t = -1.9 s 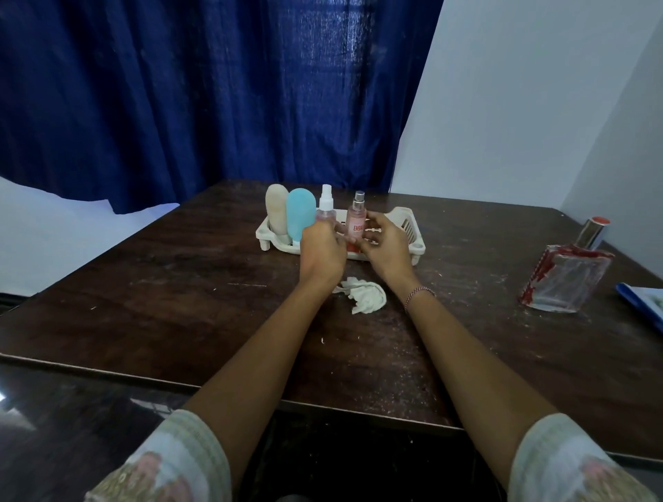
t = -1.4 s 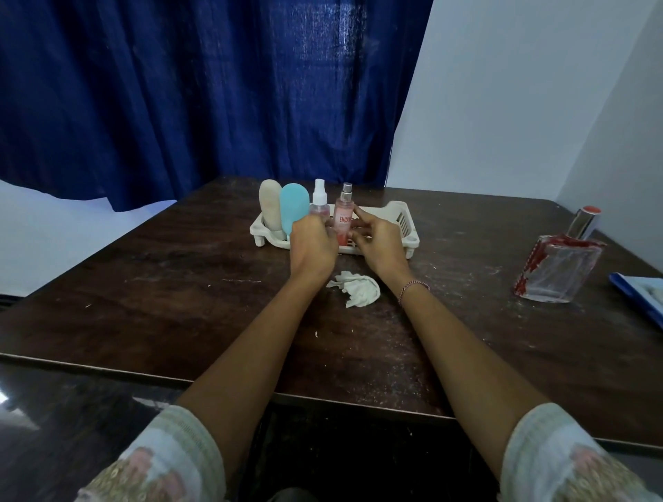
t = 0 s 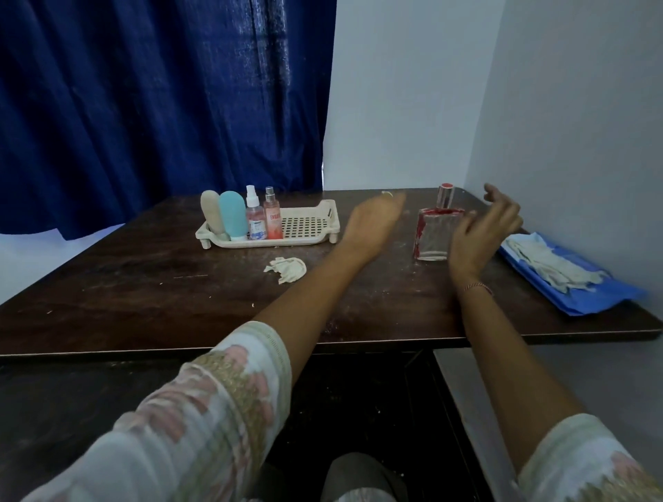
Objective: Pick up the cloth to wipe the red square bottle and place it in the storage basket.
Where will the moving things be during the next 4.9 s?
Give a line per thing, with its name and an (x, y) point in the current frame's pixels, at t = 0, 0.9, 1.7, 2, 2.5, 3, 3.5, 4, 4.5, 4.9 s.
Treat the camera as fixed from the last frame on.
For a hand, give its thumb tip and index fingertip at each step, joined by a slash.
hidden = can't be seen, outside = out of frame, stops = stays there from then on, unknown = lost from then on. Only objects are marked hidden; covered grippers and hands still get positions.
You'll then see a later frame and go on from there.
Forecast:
red square glass perfume bottle: (438, 232) (345, 220) (296, 231) (295, 231) (294, 225) (294, 233) stops
crumpled white cloth: (287, 269) (287, 269) (287, 269) (287, 269) (284, 268) (312, 208) (284, 230) (299, 214) (302, 216) (317, 214)
left hand: (401, 206)/(401, 186) (330, 213)/(334, 194) (283, 202)/(288, 189) (291, 183)/(296, 168) (293, 198)/(299, 179) stops
right hand: (477, 216)/(488, 186) (360, 212)/(367, 206) (313, 224)/(324, 209) (321, 204)/(324, 196) (282, 273)/(274, 251) (322, 209)/(322, 201) (295, 231)/(289, 218) (309, 213)/(309, 206) (312, 222)/(310, 209) (325, 218)/(322, 206)

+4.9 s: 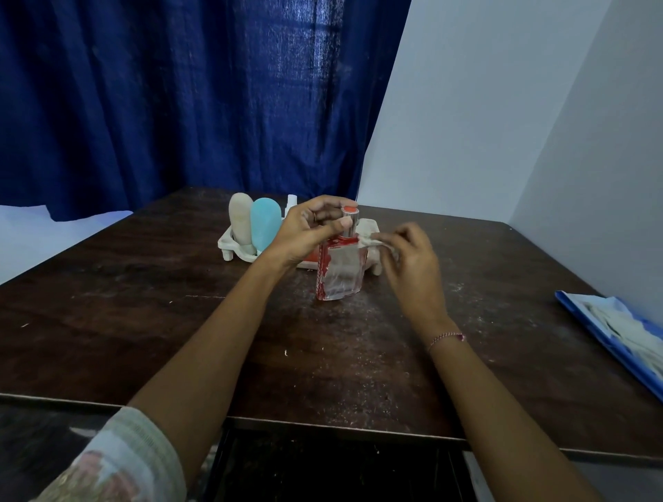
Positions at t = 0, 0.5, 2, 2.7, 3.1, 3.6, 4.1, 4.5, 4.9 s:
red square glass perfume bottle: (341, 266) (340, 267) (335, 275) (333, 283) (333, 282) (339, 244) (333, 283) (331, 279) (333, 276)
crumpled white cloth: (371, 242) (370, 241) (328, 244) (323, 252) (323, 252) (321, 258) (327, 252) (322, 261) (325, 265)
left hand: (349, 219)/(354, 202) (351, 221)/(352, 205) (348, 215)/(349, 206) (349, 216)/(350, 206) (350, 215)/(350, 205) (351, 215)/(348, 206) (351, 216)/(350, 205) (342, 204)/(360, 215) (344, 202)/(361, 211)
right hand: (381, 249)/(379, 234) (371, 246)/(372, 232) (347, 263)/(332, 240) (337, 275)/(319, 255) (335, 278)/(315, 252) (329, 281)/(326, 266) (331, 270)/(331, 254) (340, 285)/(325, 253) (338, 281)/(329, 259)

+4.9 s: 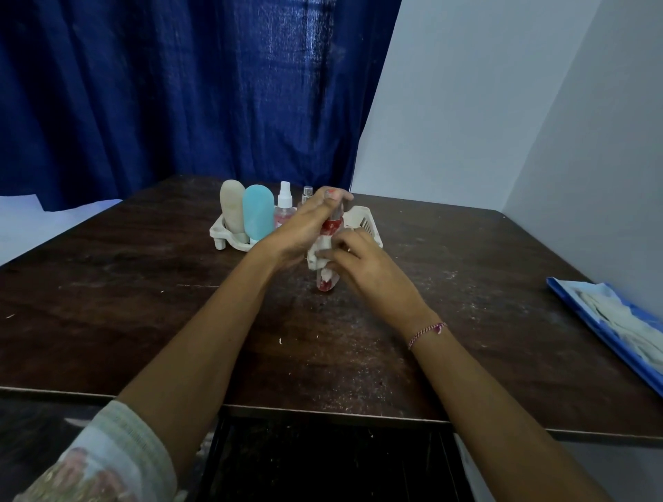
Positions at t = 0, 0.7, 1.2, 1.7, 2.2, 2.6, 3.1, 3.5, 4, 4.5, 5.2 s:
red square glass perfume bottle: (327, 264) (325, 248) (317, 244) (321, 244) (322, 243) (318, 258) (319, 260) (332, 243) (326, 264) (317, 233) (308, 214)
crumpled white cloth: (319, 254) (312, 279) (305, 286) (300, 284) (294, 279) (328, 237) (336, 232) (300, 283) (342, 235) (324, 263) (336, 231)
left hand: (338, 189)/(355, 198) (338, 191)/(340, 195) (321, 178)/(329, 191) (328, 186)/(340, 200) (326, 186)/(343, 202) (326, 186)/(346, 203) (330, 182)/(359, 200) (339, 183)/(356, 210) (344, 194)/(350, 214) (310, 169)/(321, 193) (275, 153)/(292, 174)
right hand: (333, 269)/(323, 247) (326, 287)/(324, 276) (320, 297)/(315, 284) (311, 291)/(304, 281) (309, 289)/(299, 278) (337, 253)/(332, 231) (348, 242)/(345, 227) (319, 291)/(310, 275) (354, 245)/(349, 230) (334, 268)/(329, 257) (349, 242)/(344, 228)

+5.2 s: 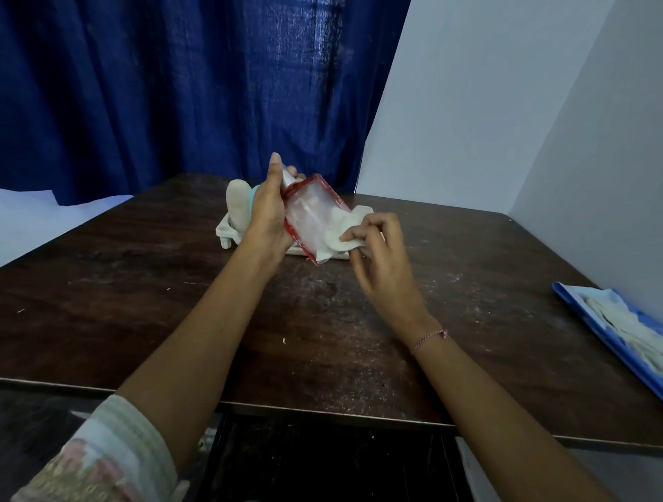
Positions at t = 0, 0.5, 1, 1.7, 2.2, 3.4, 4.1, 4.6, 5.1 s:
red square glass perfume bottle: (314, 215) (316, 207) (312, 212) (313, 232) (299, 231) (322, 268) (321, 268) (327, 268) (314, 274)
crumpled white cloth: (341, 232) (333, 239) (310, 271) (324, 257) (325, 263) (343, 239) (342, 237) (336, 232) (335, 247)
left hand: (282, 154)/(299, 175) (281, 159)/(296, 175) (280, 158)/(299, 175) (308, 162)/(330, 180) (296, 156)/(313, 174) (350, 192)/(361, 208) (340, 189)/(352, 204) (337, 183)/(346, 211) (349, 194)/(346, 219)
right hand: (354, 244)/(349, 229) (355, 237)/(345, 225) (326, 259)/(323, 249) (327, 259)/(334, 253) (325, 266)/(325, 249) (347, 247)/(344, 231) (338, 259)/(337, 227) (351, 234)/(336, 225) (338, 248)/(335, 230)

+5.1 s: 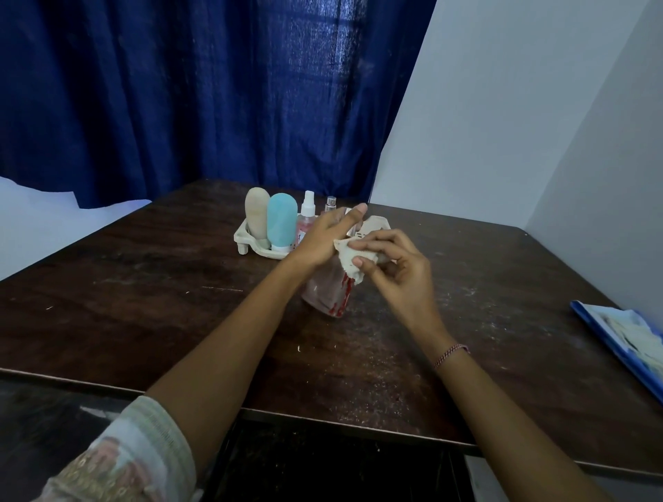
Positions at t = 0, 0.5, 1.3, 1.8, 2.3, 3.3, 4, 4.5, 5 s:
red square glass perfume bottle: (329, 284) (320, 236) (354, 216) (346, 210) (349, 211) (349, 229) (357, 253) (364, 250) (366, 252)
crumpled white cloth: (352, 258) (342, 269) (354, 249) (339, 249) (332, 249) (354, 226) (354, 230) (382, 227) (390, 231)
left hand: (367, 205)/(363, 230) (305, 172)/(321, 199) (337, 172)/(374, 197) (325, 172)/(365, 193) (326, 171)/(369, 187) (336, 180)/(383, 197) (364, 193)/(394, 222) (370, 199)/(399, 220) (393, 218)/(398, 218)
right hand: (355, 258)/(352, 241) (335, 278)/(335, 264) (362, 256)/(360, 243) (361, 262)/(349, 232) (356, 268)/(342, 236) (358, 253)/(361, 214) (366, 249)/(367, 211) (393, 237)/(393, 210) (399, 243)/(399, 216)

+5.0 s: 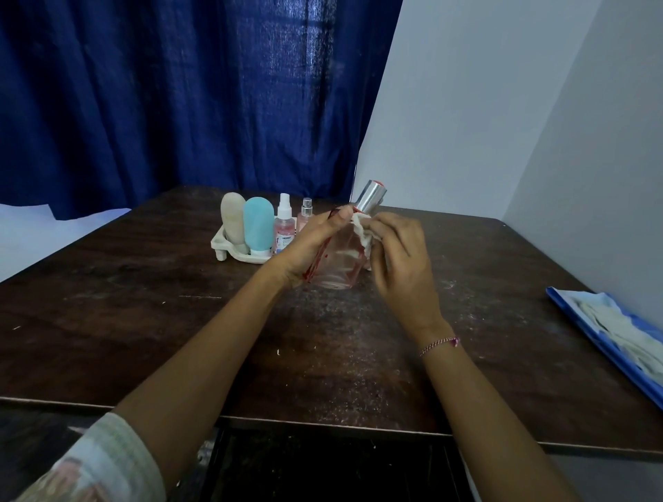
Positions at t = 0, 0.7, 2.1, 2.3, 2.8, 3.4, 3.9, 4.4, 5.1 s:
red square glass perfume bottle: (339, 252) (339, 243) (339, 241) (312, 217) (335, 258) (324, 219) (340, 204) (327, 217) (344, 243)
crumpled white cloth: (363, 230) (381, 230) (366, 227) (332, 238) (360, 226) (316, 241) (338, 242) (336, 250) (377, 207)
left hand: (360, 216)/(370, 216) (363, 223)/(367, 206) (335, 193)/(348, 215) (290, 178)/(310, 196) (343, 211)/(347, 225) (310, 189)/(327, 211) (362, 205)/(379, 234) (324, 186)/(345, 202) (359, 240)/(372, 230)
right hand: (373, 240)/(370, 214) (395, 234)/(389, 215) (380, 233)/(375, 210) (345, 250)/(336, 230) (374, 237)/(364, 221) (332, 255)/(330, 229) (358, 245)/(354, 228) (347, 253)/(348, 239) (384, 225)/(383, 206)

